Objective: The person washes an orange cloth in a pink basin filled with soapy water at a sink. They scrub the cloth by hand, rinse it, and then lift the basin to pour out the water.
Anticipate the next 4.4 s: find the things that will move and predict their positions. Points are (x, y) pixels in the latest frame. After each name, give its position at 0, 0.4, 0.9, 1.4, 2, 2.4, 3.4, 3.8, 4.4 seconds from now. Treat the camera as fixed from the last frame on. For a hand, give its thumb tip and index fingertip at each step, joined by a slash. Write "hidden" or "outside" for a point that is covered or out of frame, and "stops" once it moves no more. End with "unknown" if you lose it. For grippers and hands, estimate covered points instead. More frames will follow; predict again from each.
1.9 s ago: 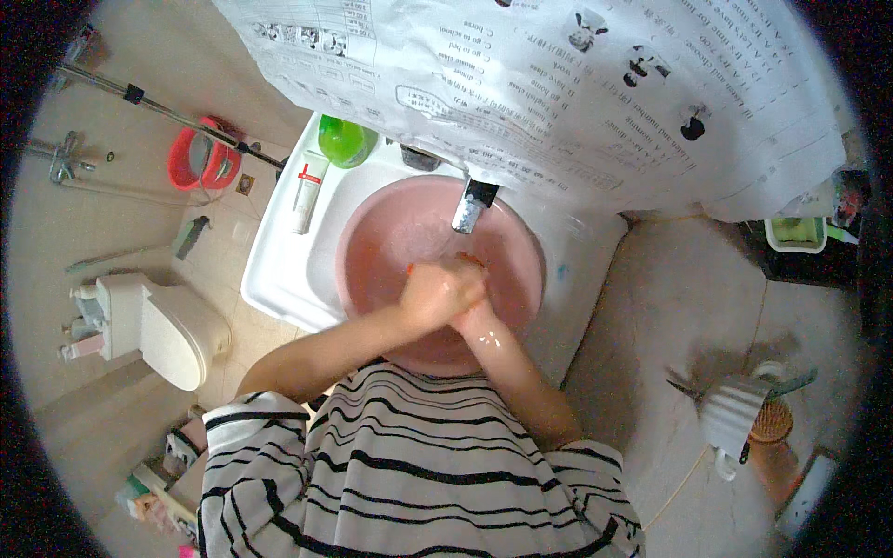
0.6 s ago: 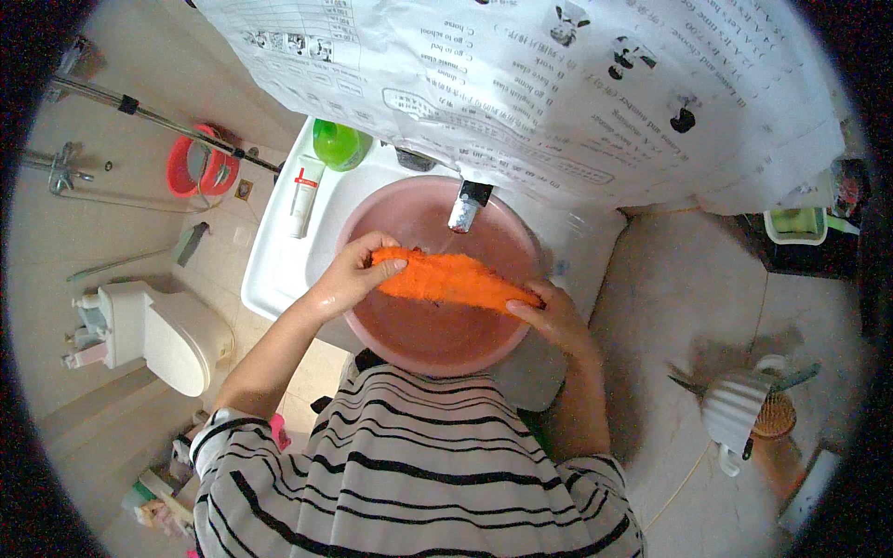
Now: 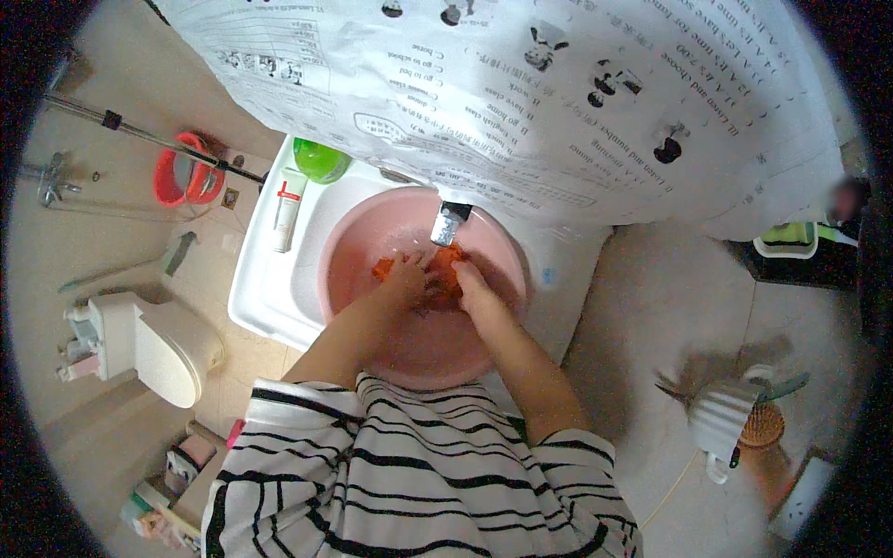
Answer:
orange cloth: (438, 276) (447, 279) (421, 311) (441, 283) (444, 278) (440, 291) (428, 302) (426, 297) (440, 303)
left hand: (431, 280)/(434, 254) (457, 273)/(458, 267) (430, 268)/(424, 266) (420, 278)/(426, 263) (470, 297)/(460, 293) (419, 286)/(417, 278) (409, 277)/(415, 254) (427, 261)/(426, 252) (434, 265)/(431, 259)
right hand: (455, 260)/(448, 259) (456, 252)/(436, 255) (437, 274)/(417, 270) (461, 266)/(448, 261) (462, 260)/(444, 257) (478, 273)/(471, 272) (435, 262)/(438, 254) (432, 249)/(426, 251) (465, 266)/(441, 266)

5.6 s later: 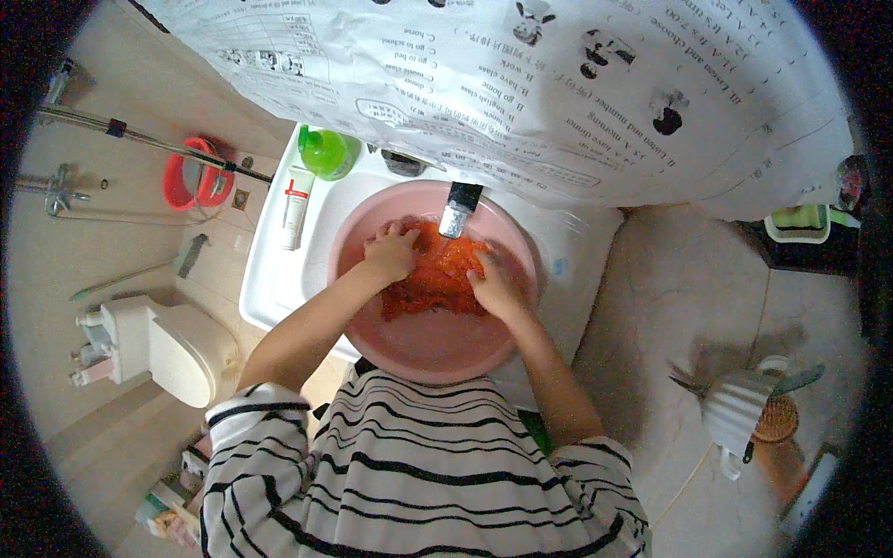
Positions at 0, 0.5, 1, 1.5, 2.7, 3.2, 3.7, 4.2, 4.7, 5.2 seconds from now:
orange cloth: (437, 276) (448, 278) (443, 307) (454, 274) (461, 273) (437, 265) (444, 248) (449, 287) (470, 271) (452, 280)
left hand: (418, 257)/(413, 245) (450, 244)/(441, 237) (461, 257)/(454, 258) (446, 275)/(452, 257) (477, 299)/(464, 279) (408, 255)/(411, 233) (378, 271)/(388, 269) (431, 269)/(433, 243) (496, 277)/(484, 280) (430, 281)/(424, 256)
right hand: (470, 271)/(479, 247) (465, 248)/(458, 252) (449, 265)/(428, 265) (465, 266)/(470, 254) (471, 251)/(445, 250) (489, 265)/(480, 264) (495, 301)/(497, 283) (459, 256)/(453, 252) (470, 243)/(457, 241) (478, 261)/(473, 255)

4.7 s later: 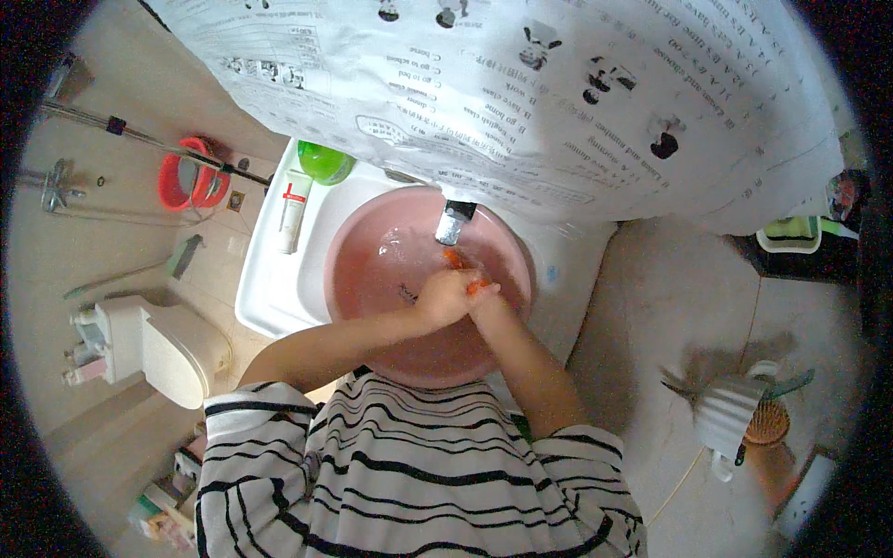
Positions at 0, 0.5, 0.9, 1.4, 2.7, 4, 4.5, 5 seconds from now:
orange cloth: (463, 276) (447, 286) (442, 258) (435, 289) (455, 308) (437, 285) (428, 302) (442, 282)
left hand: (490, 283)/(478, 286) (424, 287)/(419, 262) (380, 256)/(380, 236) (399, 271)/(409, 249) (462, 289)/(454, 289) (437, 250)/(430, 247) (439, 259)/(429, 262) (428, 257)/(423, 248)
right hand: (463, 248)/(451, 246) (473, 268)/(467, 261) (514, 286)/(527, 267) (467, 282)/(463, 259) (460, 272)/(439, 273) (446, 249)/(443, 251) (437, 258)/(417, 257) (467, 262)/(449, 258)

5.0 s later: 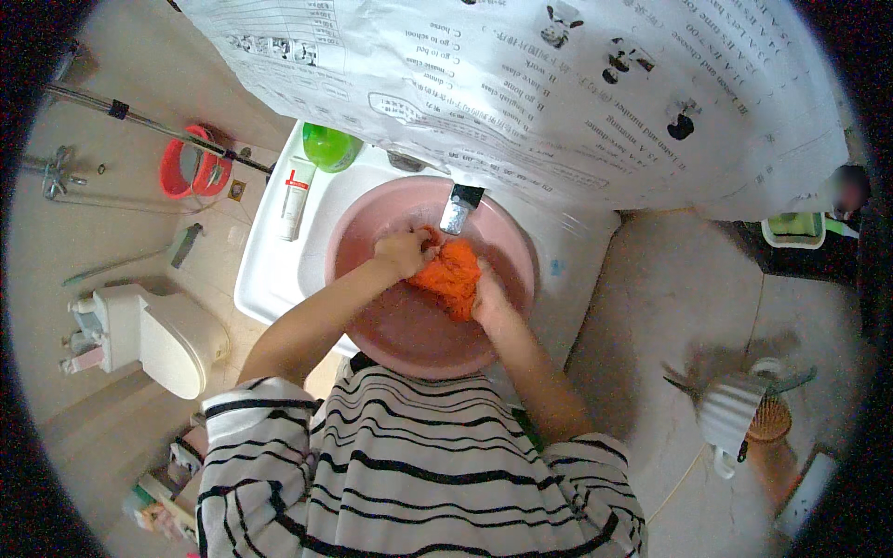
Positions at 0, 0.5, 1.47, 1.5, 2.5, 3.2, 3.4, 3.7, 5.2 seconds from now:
orange cloth: (449, 273) (452, 271) (449, 245) (450, 247) (464, 261) (450, 286) (458, 281) (451, 271) (466, 257)
left hand: (435, 248)/(431, 239) (454, 248)/(450, 248) (395, 233)/(403, 220) (393, 238)/(402, 224) (476, 259)/(473, 263) (460, 256)/(446, 261) (487, 282)/(474, 275) (443, 238)/(435, 223) (427, 225)/(433, 218)
right hand: (475, 254)/(457, 250) (472, 246)/(457, 245) (507, 249)/(505, 246) (509, 251)/(506, 249) (464, 244)/(448, 246) (454, 254)/(436, 250) (460, 266)/(446, 260) (483, 245)/(468, 242) (511, 247)/(495, 241)

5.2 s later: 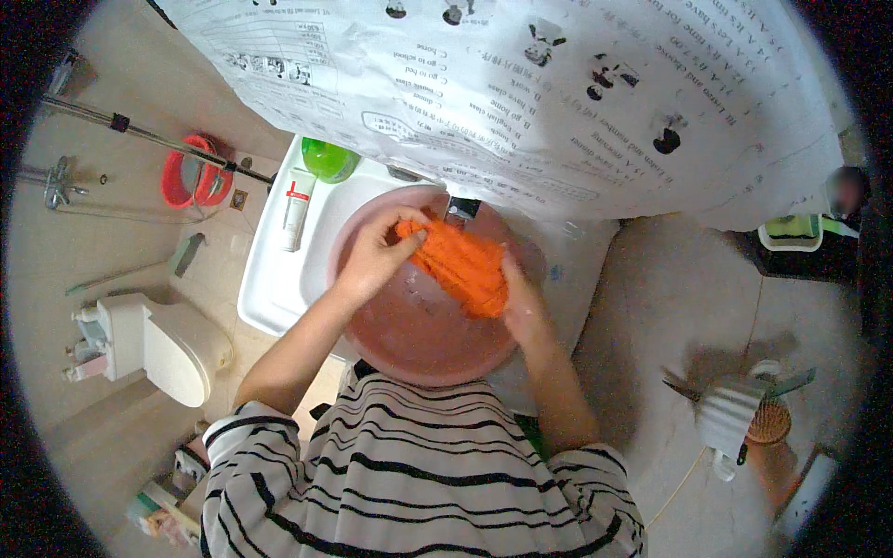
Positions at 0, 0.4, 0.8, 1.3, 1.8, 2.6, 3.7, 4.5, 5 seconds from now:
orange cloth: (460, 265) (439, 269) (441, 287) (449, 271) (456, 299) (450, 290) (448, 269) (443, 288) (442, 298)
left hand: (420, 236)/(426, 228) (393, 292)/(407, 287) (435, 271)/(437, 250) (477, 292)/(467, 289) (453, 281)/(448, 284) (455, 264)/(457, 268) (393, 270)/(407, 260) (450, 254)/(442, 250) (465, 268)/(454, 274)
right hand: (505, 253)/(489, 248) (463, 303)/(464, 289) (446, 259)/(454, 251) (468, 255)/(441, 248) (456, 273)/(441, 273) (455, 249)/(447, 250) (490, 292)/(494, 273) (456, 246)/(449, 254) (456, 269)/(438, 269)

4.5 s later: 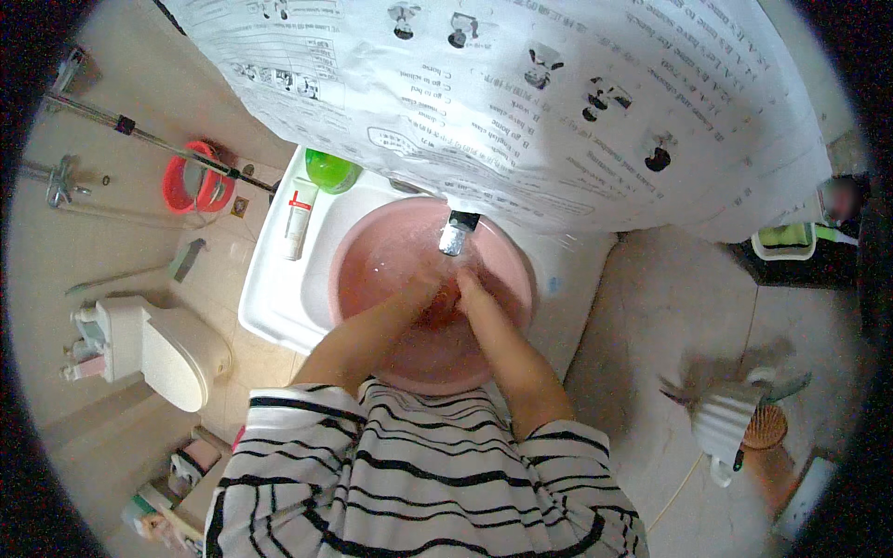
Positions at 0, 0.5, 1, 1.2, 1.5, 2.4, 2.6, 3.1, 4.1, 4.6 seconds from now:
orange cloth: (444, 299) (443, 309) (448, 283) (444, 297) (447, 299) (461, 293) (455, 280) (435, 301) (439, 294) (451, 287)
left hand: (451, 265)/(444, 261) (467, 280)/(456, 285) (438, 263)/(429, 251) (438, 264)/(431, 256) (465, 277)/(464, 278) (435, 268)/(426, 266) (419, 266)/(414, 247) (412, 275)/(425, 255) (478, 298)/(470, 300) (437, 269)/(437, 250)
right hand: (457, 258)/(450, 265) (458, 280)/(439, 280) (473, 272)/(465, 277) (463, 267)/(465, 272) (463, 253)/(442, 259) (509, 257)/(492, 256) (512, 269)/(503, 261) (459, 277)/(466, 255) (457, 277)/(435, 277) (461, 276)/(472, 257)

